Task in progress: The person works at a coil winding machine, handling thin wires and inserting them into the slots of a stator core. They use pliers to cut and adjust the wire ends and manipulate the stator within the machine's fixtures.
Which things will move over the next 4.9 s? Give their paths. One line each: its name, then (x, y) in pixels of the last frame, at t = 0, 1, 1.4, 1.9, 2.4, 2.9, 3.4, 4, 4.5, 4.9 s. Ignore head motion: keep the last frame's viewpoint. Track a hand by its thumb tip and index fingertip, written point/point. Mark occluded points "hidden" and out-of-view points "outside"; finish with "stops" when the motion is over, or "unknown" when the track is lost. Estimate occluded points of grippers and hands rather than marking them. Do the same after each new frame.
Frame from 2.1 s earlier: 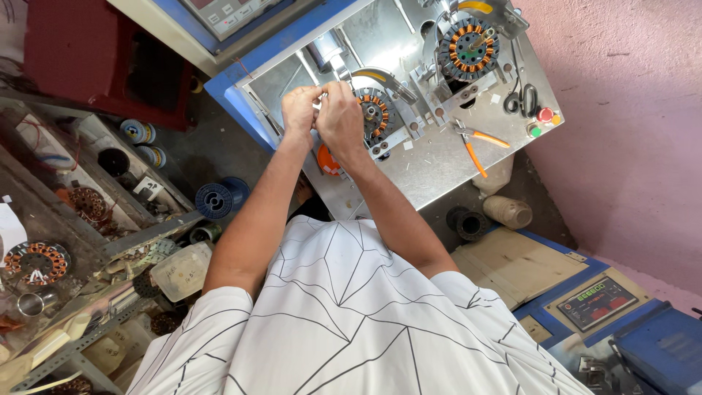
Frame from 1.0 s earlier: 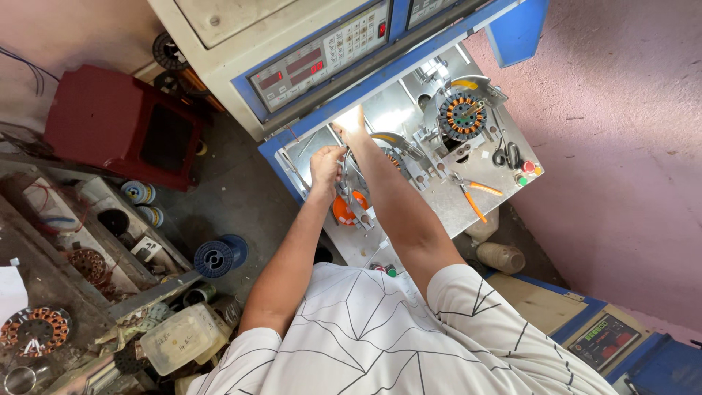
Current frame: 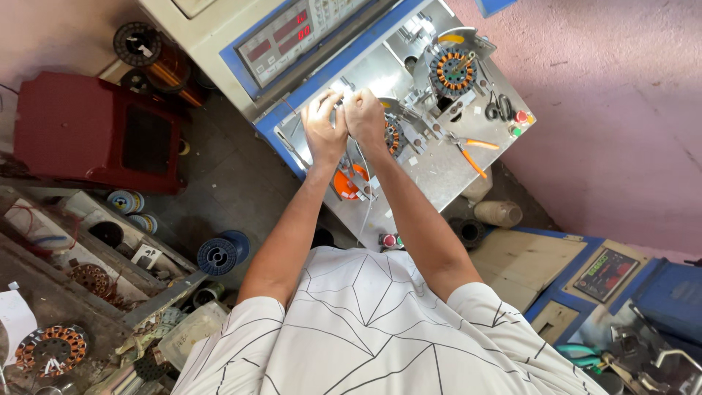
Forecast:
thin white plastic tube: (369, 192) (358, 185) (359, 179) (358, 173) (356, 177) (353, 184) (352, 178) (353, 180) (351, 180) (354, 175)
thin copper wire: hidden (411, 133) (445, 96) (455, 78) (413, 66) (353, 91) (358, 95) stops
left hand: (339, 110)/(339, 95) (353, 116)/(353, 117) (350, 116)/(348, 118) (348, 113)/(346, 113) (332, 94)/(335, 92) (349, 92)/(350, 92) (351, 93)/(352, 94) (353, 103)/(353, 103) stops
right hand: (350, 96)/(352, 103) (450, 143)/(450, 139) (515, 83)/(512, 83) (558, 45)/(552, 49) (491, 35)/(488, 39) (358, 90)/(360, 91) (362, 93)/(363, 93) (362, 91)/(361, 91) (360, 88)/(359, 88) (362, 100)/(362, 99)

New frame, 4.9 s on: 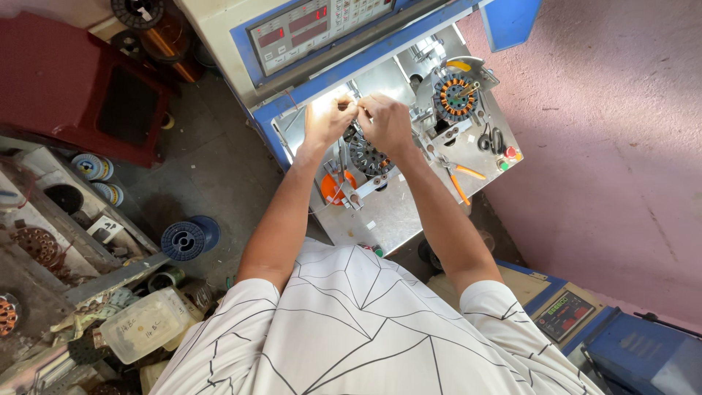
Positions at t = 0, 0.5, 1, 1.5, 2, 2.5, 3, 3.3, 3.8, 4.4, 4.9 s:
thin copper wire: (358, 105) (360, 105) (359, 105) (352, 105) (357, 105) (357, 109) (360, 109) (358, 109) (357, 109) (355, 106) (352, 121)
left hand: (354, 107)/(352, 108) (357, 108)/(353, 110) (355, 109)/(351, 115) (347, 103)/(349, 93) (348, 106)/(351, 100) (351, 110)/(348, 107) (353, 109)/(354, 102) (352, 112)/(351, 108) (352, 114)/(350, 112) (352, 112)/(349, 113) (342, 110)/(338, 105)
right hand: (362, 109)/(362, 108) (361, 106)/(359, 103) (362, 106)/(360, 103) (358, 108)/(352, 99) (360, 106)/(362, 104) (363, 106)/(365, 106) (364, 108)/(364, 106) (363, 108)/(364, 107) (360, 103)/(359, 100) (357, 105)/(357, 104) (358, 128)/(359, 124)

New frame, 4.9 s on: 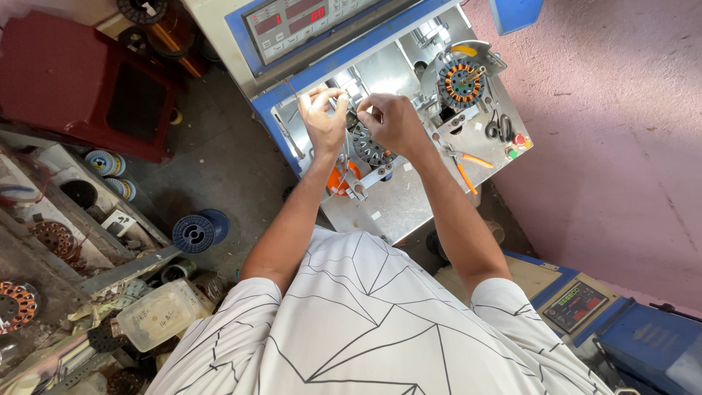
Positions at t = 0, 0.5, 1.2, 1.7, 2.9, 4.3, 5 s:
thin white plastic tube: (344, 169) (349, 165) (373, 190) (361, 199) (411, 294) (385, 284) (167, 310)
thin copper wire: (354, 109) (364, 137) hidden hidden hidden (413, 215) hidden
left hand: (344, 98)/(340, 92) (342, 121)/(333, 114) (371, 201)/(366, 201) (345, 185)/(351, 182) (422, 375)/(431, 374) (389, 307)/(383, 313) (141, 352)/(125, 357)
right hand: (361, 116)/(361, 112) (372, 143)/(373, 142) (367, 179)/(351, 171) (376, 292)/(366, 294) (456, 322)/(452, 338) (422, 220)/(414, 212) (405, 170)/(411, 138)

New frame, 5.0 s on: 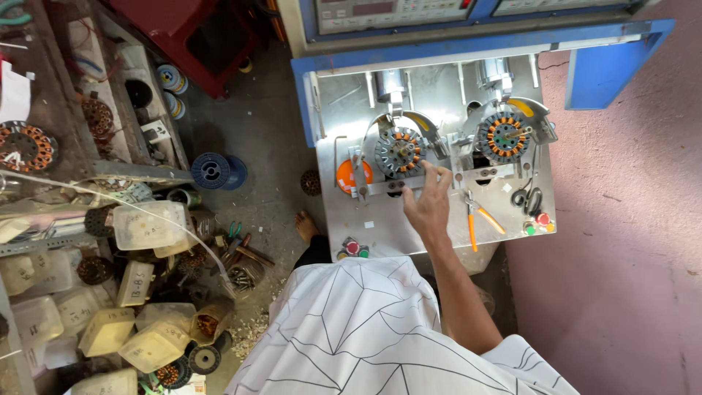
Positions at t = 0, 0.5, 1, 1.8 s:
thin white plastic tube: (143, 210) (35, 165) (95, 190) (95, 190)
thin copper wire: hidden hidden (371, 203) (420, 167)
left hand: (104, 234)/(90, 231) (102, 158)/(86, 145) (366, 181)/(374, 177) (406, 205)/(410, 205)
right hand: (406, 188)/(425, 160) (396, 199)/(409, 186) (372, 220)/(368, 215) (440, 122)/(439, 123)

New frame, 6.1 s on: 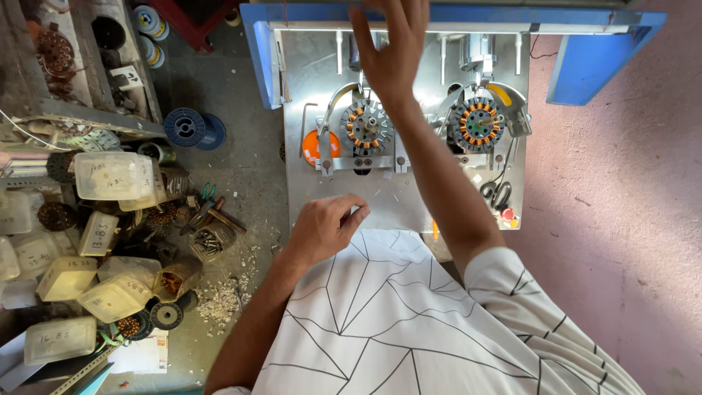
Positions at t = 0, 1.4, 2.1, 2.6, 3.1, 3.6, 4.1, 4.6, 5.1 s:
thin copper wire: (364, 200) (368, 162) (364, 167) (367, 167) (364, 169) stops
left hand: (367, 210)/(362, 209) (387, 146)/(362, 111) (384, 149)/(363, 113) (324, 201)/(304, 186) (320, 221)/(313, 212) (316, 224)/(313, 211) (320, 226)/(309, 209) (314, 220)/(304, 210) (313, 221)/(304, 209)

